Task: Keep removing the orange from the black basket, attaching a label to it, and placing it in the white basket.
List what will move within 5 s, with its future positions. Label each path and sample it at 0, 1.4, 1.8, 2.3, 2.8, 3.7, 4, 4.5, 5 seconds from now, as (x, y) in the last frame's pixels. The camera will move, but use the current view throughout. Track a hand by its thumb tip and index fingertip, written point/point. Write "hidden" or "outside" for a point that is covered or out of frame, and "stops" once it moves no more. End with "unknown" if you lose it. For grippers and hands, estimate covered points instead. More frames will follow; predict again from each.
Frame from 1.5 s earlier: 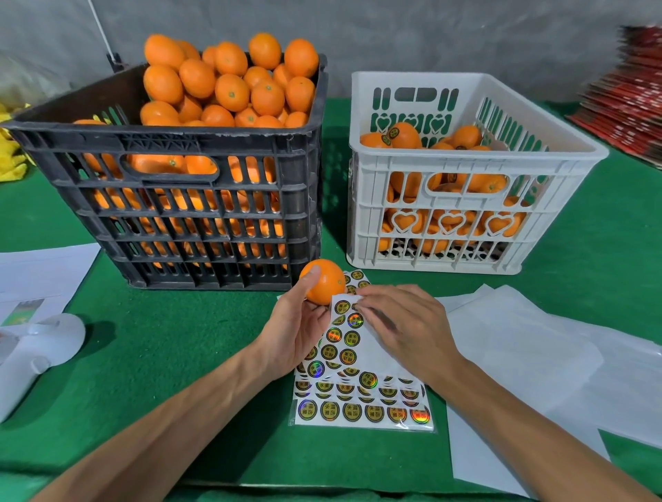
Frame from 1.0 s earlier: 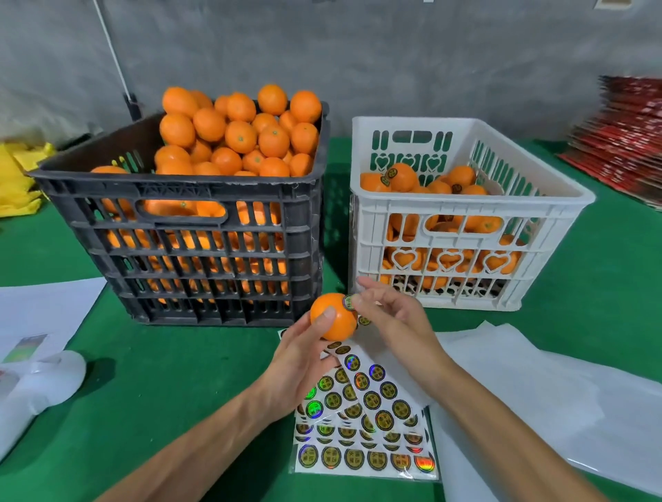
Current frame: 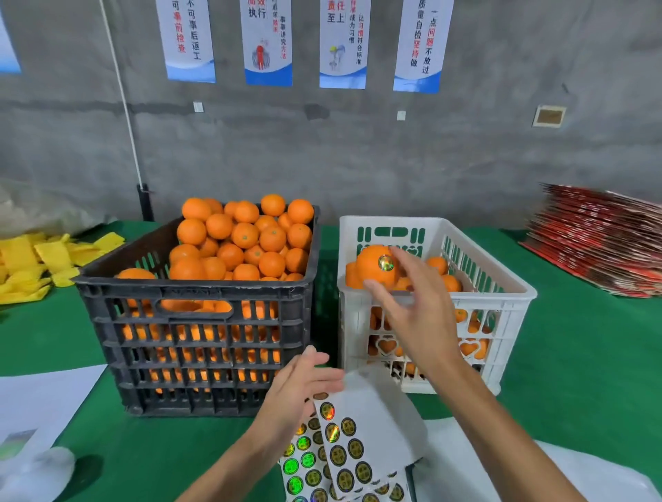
orange: hidden (200, 263) (319, 287) (288, 413) (294, 422) (299, 430) (302, 432) (310, 402) (373, 272)
sheet of round holographic stickers: (369, 430) (369, 430) (369, 430) (345, 458) (347, 450) (352, 455) (353, 456) (348, 477) (348, 477)
left hand: (313, 346)/(332, 359) (209, 275)/(207, 245) (337, 316)/(314, 257) (301, 419)/(290, 397) (304, 424)/(295, 404) (311, 434)/(301, 408) (314, 438)/(305, 411) (323, 402)/(319, 385) (325, 245)/(326, 241)
right hand: (369, 283)/(390, 250) (281, 257)/(274, 250) (318, 282)/(321, 254) (322, 474)/(316, 432) (321, 473)/(317, 453) (331, 487)/(323, 471) (336, 475)/(328, 473) (330, 412)/(325, 381) (369, 272)/(373, 252)

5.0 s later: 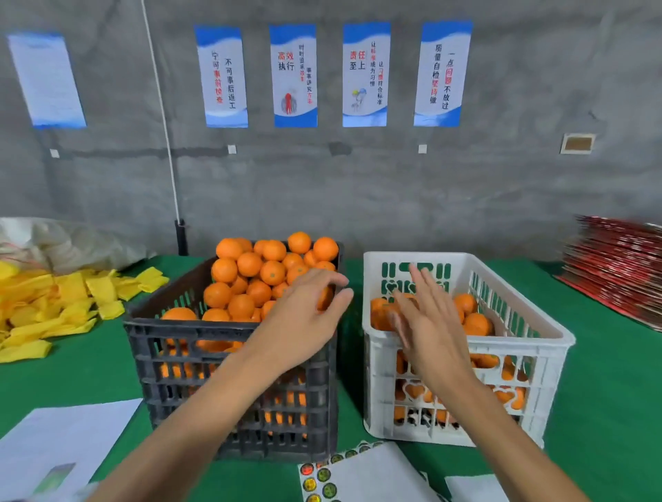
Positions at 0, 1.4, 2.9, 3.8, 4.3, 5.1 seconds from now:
orange: (322, 296) (334, 455) (374, 374) (442, 311) stops
sheet of round holographic stickers: (374, 478) outside (369, 494) stops
pile of oranges: (265, 277) (265, 277) (265, 277) (278, 284) (281, 283) (269, 285)
left hand: (349, 290)/(350, 285) (352, 467)/(341, 428) (384, 353)/(383, 344) (282, 251)/(269, 229) (295, 258)/(283, 248) (264, 257)/(254, 238)
right hand: (393, 314)/(397, 293) outside/(350, 463) (366, 407)/(385, 347) (304, 249)/(321, 227) (304, 253)/(317, 241) (289, 261)/(300, 246)

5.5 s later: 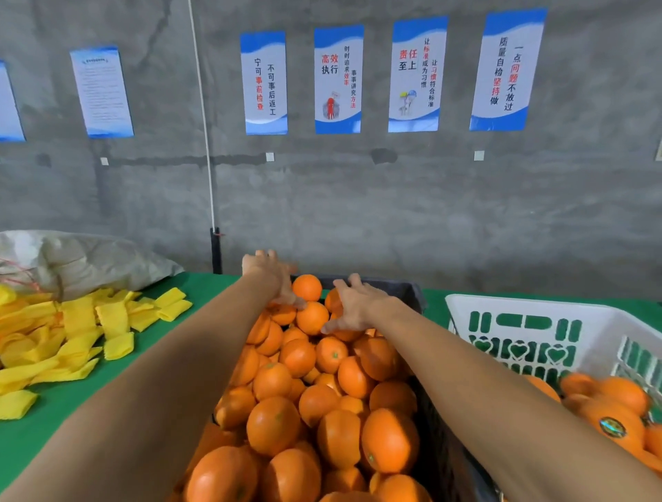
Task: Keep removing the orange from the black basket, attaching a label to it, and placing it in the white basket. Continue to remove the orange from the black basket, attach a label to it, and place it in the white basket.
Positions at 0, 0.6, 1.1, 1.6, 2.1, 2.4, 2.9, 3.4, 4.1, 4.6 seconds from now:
orange: hidden hidden hidden hidden hidden hidden (368, 397) outside outside outside
pile of oranges: (310, 347) (310, 356) (317, 358) (321, 352) (308, 379) (303, 407) (302, 442) stops
left hand: (310, 305)/(294, 265) (323, 279)/(300, 274) (315, 293)/(305, 282) (329, 297)/(313, 289) (306, 312)/(287, 340) (332, 341)/(312, 360) (331, 420)/(333, 361) outside outside outside
right hand: (324, 329)/(337, 281) (320, 316)/(340, 276) (319, 307)/(347, 298) (318, 309)/(346, 308) (320, 336)/(338, 341) (316, 340)/(333, 352) (354, 353)/(365, 356) outside outside outside

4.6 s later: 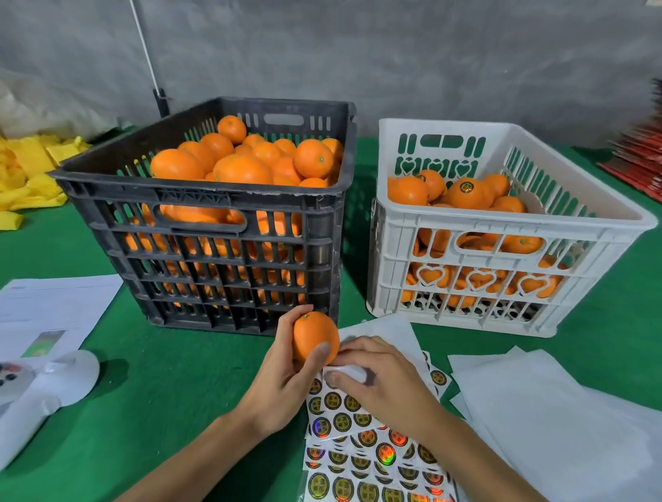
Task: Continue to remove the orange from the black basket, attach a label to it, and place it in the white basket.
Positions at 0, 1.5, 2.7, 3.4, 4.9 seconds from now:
orange: (316, 337) (457, 170) hidden hidden hidden
orange: hidden hidden (319, 357) (315, 354) (337, 315)
sheet of round holographic stickers: (372, 378) (383, 363) (374, 393) (373, 395) (402, 407)
left hand: (326, 345)/(309, 304) (294, 136)/(291, 124) (324, 363)/(314, 329) (317, 352)/(311, 326) (343, 321)/(334, 280)
right hand: (329, 371)/(324, 357) (425, 173)/(487, 130) (329, 415)/(321, 381) (327, 438)/(320, 396) (346, 350)/(360, 296)

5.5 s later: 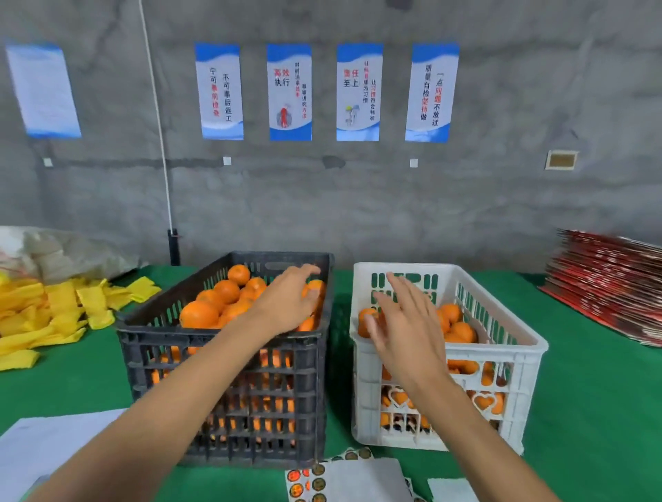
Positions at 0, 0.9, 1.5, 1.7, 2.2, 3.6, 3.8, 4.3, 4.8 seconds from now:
orange: (313, 293) (324, 311) (317, 485) (314, 487) (314, 486) (319, 478) (328, 440) (405, 290) hidden
sheet of round holographic stickers: (359, 483) (359, 483) outside stops
round holographic sticker: hidden hidden outside outside outside (333, 478) (339, 436) hidden hidden
left hand: (315, 289)/(317, 268) (334, 335)/(336, 286) outside/(322, 449) outside/(316, 449) outside/(312, 445) outside/(319, 438) (349, 450)/(332, 403) (421, 273)/(394, 265) (252, 327)/(258, 303)
right hand: (372, 316)/(378, 298) (333, 319)/(342, 298) outside outside outside (335, 475)/(336, 467) (342, 430)/(346, 409) (399, 318)/(416, 288) (357, 334)/(359, 308)

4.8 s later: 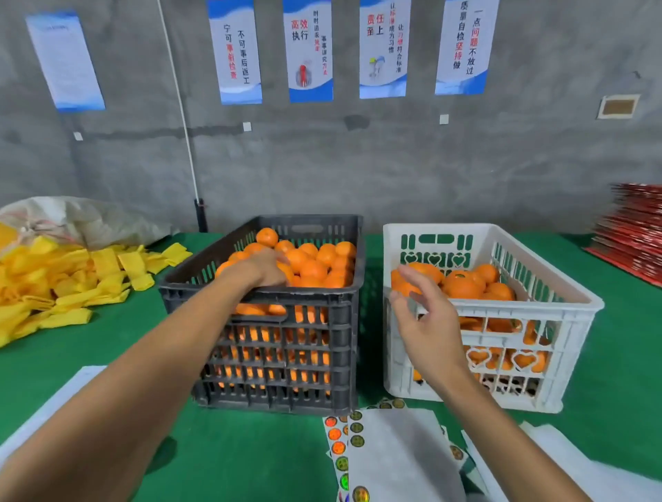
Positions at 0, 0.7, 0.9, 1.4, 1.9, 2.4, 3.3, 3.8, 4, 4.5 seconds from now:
orange: (279, 273) (350, 413) (340, 416) (343, 421) (352, 422) (379, 382) hidden hidden hidden hidden
orange: hidden hidden hidden hidden hidden hidden (313, 271) (334, 247) (363, 356) (328, 418)
sheet of round holographic stickers: (401, 457) (402, 464) (398, 464) (402, 464) (395, 473) stops
round holographic sticker: (360, 495) (360, 495) (360, 495) (363, 499) (373, 423) hidden hidden hidden hidden hidden
left hand: (285, 288)/(289, 265) (358, 430)/(348, 387) (341, 424)/(336, 391) (345, 430)/(340, 395) (353, 430)/(349, 395) (399, 379)/(384, 349) (328, 292)/(319, 275) (353, 260)/(342, 220) (374, 385)/(381, 340) (328, 416)/(328, 394)
right hand: (395, 292)/(396, 266) outside/(351, 471) outside/(348, 470) outside/(356, 485) (386, 428)/(376, 422) (400, 386)/(398, 349) (373, 289)/(379, 259) (396, 317)/(392, 296) (391, 351)/(382, 337) (351, 468)/(350, 434)

